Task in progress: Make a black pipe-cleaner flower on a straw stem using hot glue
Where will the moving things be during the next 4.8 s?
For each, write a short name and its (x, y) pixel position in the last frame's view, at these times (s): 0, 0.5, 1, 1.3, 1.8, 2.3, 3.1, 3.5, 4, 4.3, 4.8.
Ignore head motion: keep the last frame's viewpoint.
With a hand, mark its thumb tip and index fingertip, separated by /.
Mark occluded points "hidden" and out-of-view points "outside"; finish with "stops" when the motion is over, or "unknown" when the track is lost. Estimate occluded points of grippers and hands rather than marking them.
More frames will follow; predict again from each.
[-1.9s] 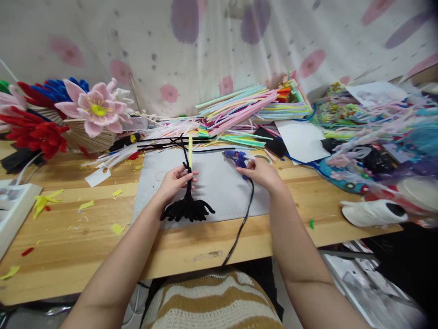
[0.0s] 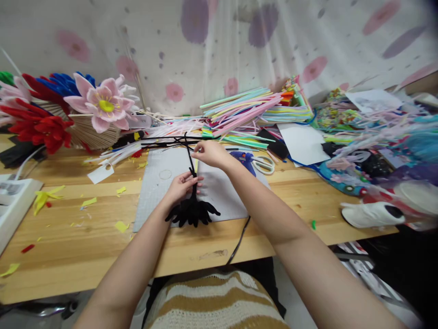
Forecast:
left hand: (201, 179)/(197, 176) (200, 181)/(198, 175) (199, 180)/(200, 173) (200, 180)/(201, 173) (201, 176)/(202, 174) (201, 173)/(200, 177) (201, 174)/(200, 178) (202, 175)/(202, 178) (189, 166)/(188, 168) (194, 174)/(199, 168) (200, 172)/(199, 173)
right hand: (192, 156)/(196, 154) (187, 147)/(191, 142) (201, 146)/(209, 147) (195, 152)/(204, 153) (193, 151)/(201, 151) (196, 159)/(201, 152) (196, 170)/(197, 164) (196, 171)/(198, 166) (197, 172)/(199, 166) (197, 172)/(199, 165) (196, 170)/(198, 160)

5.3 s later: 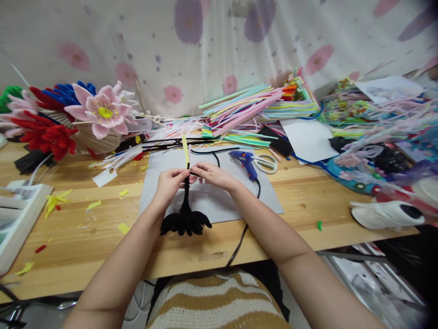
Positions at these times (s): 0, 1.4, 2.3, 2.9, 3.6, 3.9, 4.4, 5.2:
black pipe-cleaner flower on a straw stem: (185, 213) (185, 210) (186, 212) (188, 209) (183, 209) (180, 211) (148, 201) (134, 190)
left hand: (192, 170)/(192, 173) (191, 169)/(194, 173) (189, 174)/(186, 176) (193, 169)/(187, 175) (188, 171)/(186, 174) (193, 176)/(186, 175) (191, 187)/(187, 187) (175, 173)/(179, 170)
right hand: (191, 171)/(193, 175) (195, 153)/(195, 152) (190, 170)/(199, 160) (190, 168)/(201, 157) (192, 173)/(192, 177) (198, 170)/(199, 173) (185, 160)/(186, 163) (195, 177)/(194, 180)

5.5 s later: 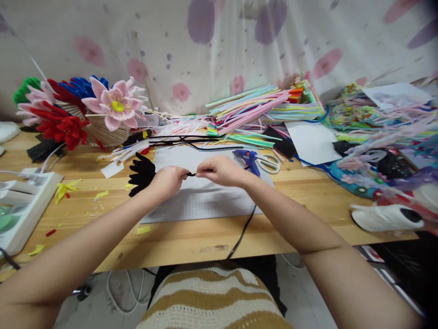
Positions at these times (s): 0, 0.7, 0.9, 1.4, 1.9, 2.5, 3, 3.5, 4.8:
black pipe-cleaner flower on a straw stem: (146, 175) (146, 178) (149, 171) (144, 178) (150, 180) (153, 171) (150, 174) (155, 199) (164, 199)
left hand: (184, 175)/(190, 175) (185, 176)/(192, 172) (187, 179)/(196, 177) (184, 176)/(192, 172) (190, 170)/(196, 164) (194, 173)/(203, 170) (188, 176)/(201, 174) (190, 178)/(196, 170) (200, 180)/(210, 174)
right hand: (199, 174)/(199, 178) (200, 181)/(202, 186) (202, 165)/(203, 168) (198, 179)/(199, 184) (199, 178)/(199, 187) (205, 171)/(208, 179) (206, 164)/(214, 169) (203, 178)/(205, 187) (214, 180)/(214, 185)

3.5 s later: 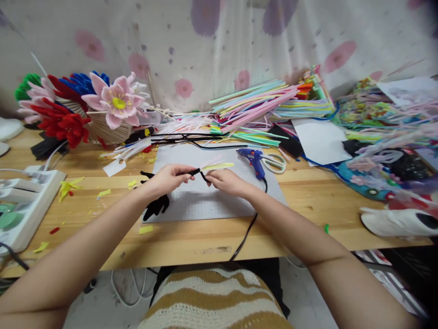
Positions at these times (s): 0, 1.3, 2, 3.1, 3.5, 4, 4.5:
black pipe-cleaner flower on a straw stem: (156, 199) (166, 199) (166, 198) (150, 165) (150, 171) (152, 174) (151, 169)
left hand: (192, 178)/(198, 170) (202, 180)/(213, 174) (210, 176)/(213, 172) (202, 167)/(203, 170) (199, 164)/(200, 165) (198, 167)/(200, 167) (198, 171)/(205, 170)
right hand: (206, 178)/(208, 187) (217, 180)/(217, 185) (215, 180)/(215, 185) (214, 168)/(215, 174) (209, 176)/(210, 184) (206, 175)/(208, 183) (207, 172)/(210, 179)

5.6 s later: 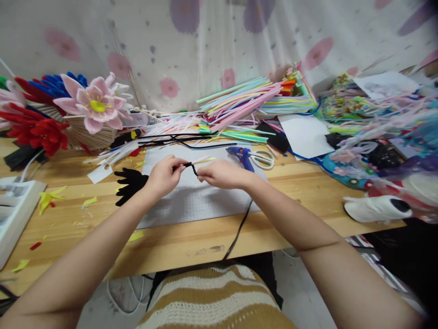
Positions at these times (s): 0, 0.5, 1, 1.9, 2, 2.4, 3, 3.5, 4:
black pipe-cleaner flower on a straw stem: (137, 185) (145, 201) (134, 194) (132, 190) (132, 189) (134, 177) (132, 180) (129, 187) (137, 184)
left hand: (185, 167)/(189, 165) (192, 177)/(196, 175) (182, 167)/(188, 162) (181, 168)/(185, 166) (180, 169)/(185, 167) (184, 172)/(190, 171) (181, 173)/(186, 173) (178, 170)/(182, 169) (181, 170)/(188, 169)
right hand: (202, 177)/(202, 181) (193, 159)/(187, 159) (202, 173)/(204, 178) (192, 180)/(194, 187) (191, 188)/(196, 195) (195, 160)/(198, 167) (191, 161)/(200, 166) (189, 175)/(195, 181) (190, 173)/(193, 181)

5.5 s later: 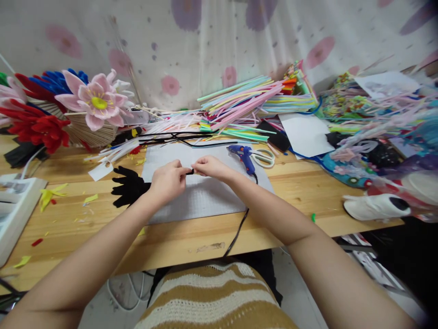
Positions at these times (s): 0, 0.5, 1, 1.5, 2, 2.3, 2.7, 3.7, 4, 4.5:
black pipe-cleaner flower on a straw stem: (136, 187) (134, 197) (132, 190) (135, 196) (150, 216) (154, 222) stops
blue hot glue gun: (243, 154) (243, 154) (243, 154) (243, 154) (243, 154) (243, 154) (243, 152) (220, 172) stops
left hand: (186, 175)/(191, 173) (188, 175)/(187, 177) (188, 173)/(186, 177) (193, 178)/(189, 180) (197, 181)/(196, 181) (196, 180)/(194, 180) (199, 184)/(196, 181) stops
right hand: (192, 167)/(197, 175) (197, 162)/(200, 166) (191, 164)/(194, 169) (191, 174)/(194, 173) (195, 173)/(196, 171) (235, 171)/(241, 176) (237, 159)/(242, 158) (219, 180)/(220, 181) (219, 180)/(217, 179) (219, 179)/(216, 175)

